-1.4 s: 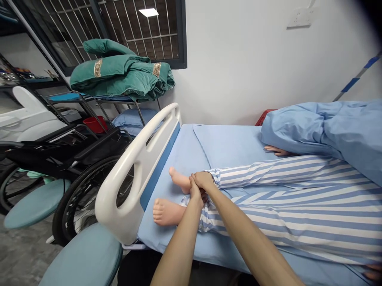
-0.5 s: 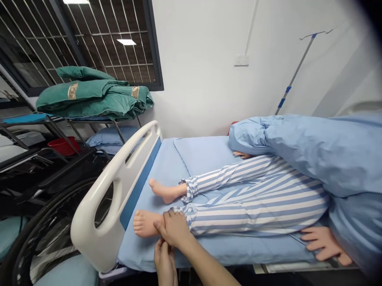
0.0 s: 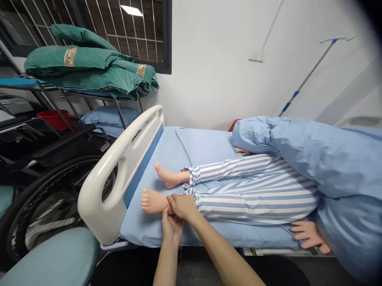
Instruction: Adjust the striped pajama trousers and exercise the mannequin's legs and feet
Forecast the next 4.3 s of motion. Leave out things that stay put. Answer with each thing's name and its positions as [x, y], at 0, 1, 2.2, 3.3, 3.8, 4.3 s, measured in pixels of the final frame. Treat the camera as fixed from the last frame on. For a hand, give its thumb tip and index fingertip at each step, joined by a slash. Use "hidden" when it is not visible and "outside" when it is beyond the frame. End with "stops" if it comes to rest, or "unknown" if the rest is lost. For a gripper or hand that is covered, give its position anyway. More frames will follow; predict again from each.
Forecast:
left hand: [170, 208]/[173, 206] [171, 199]/[180, 202] [172, 200]/[181, 203] [173, 201]/[180, 203] [175, 198]/[180, 201] [175, 197]/[179, 201]
right hand: [168, 200]/[173, 204] [174, 200]/[175, 203] [172, 195]/[174, 200] [174, 197]/[176, 201] [175, 201]/[175, 202] [175, 193]/[177, 196]

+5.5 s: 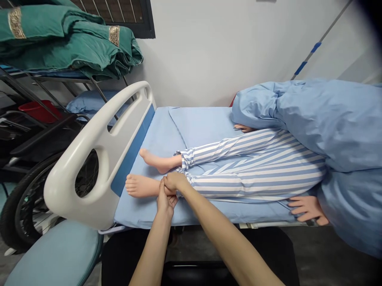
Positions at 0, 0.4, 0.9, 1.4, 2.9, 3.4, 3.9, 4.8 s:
left hand: [165, 179]/[172, 184] [164, 185]/[171, 189] [165, 181]/[173, 187] [164, 181]/[172, 184] [154, 145]/[151, 148] [146, 154]/[148, 156] stops
right hand: [164, 178]/[168, 181] [165, 183]/[169, 183] [165, 183]/[168, 183] [163, 178]/[168, 181] [169, 167]/[168, 160] [168, 170]/[167, 160] [170, 169]/[167, 160] [168, 171]/[167, 161]

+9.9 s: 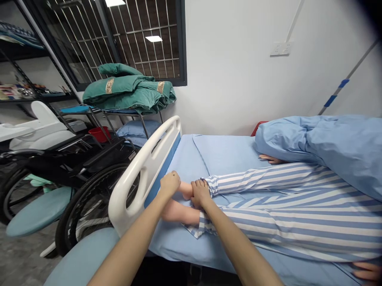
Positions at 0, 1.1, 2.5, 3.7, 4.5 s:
left hand: [177, 176]/[174, 176] [172, 194]/[170, 196] [171, 194]/[169, 195] [173, 194]/[172, 195] [168, 196]/[169, 198]
right hand: [192, 197]/[192, 186] [190, 231]/[191, 210] stops

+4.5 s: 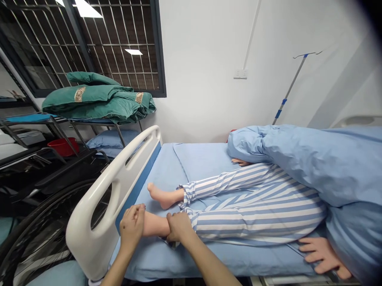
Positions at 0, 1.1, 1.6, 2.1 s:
right hand: [166, 240]/[170, 220] [169, 186]/[171, 189] stops

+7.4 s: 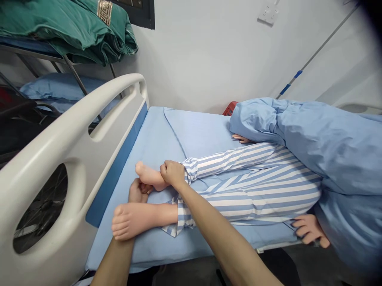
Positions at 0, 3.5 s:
right hand: [165, 165]/[166, 168] [163, 201]/[165, 199]

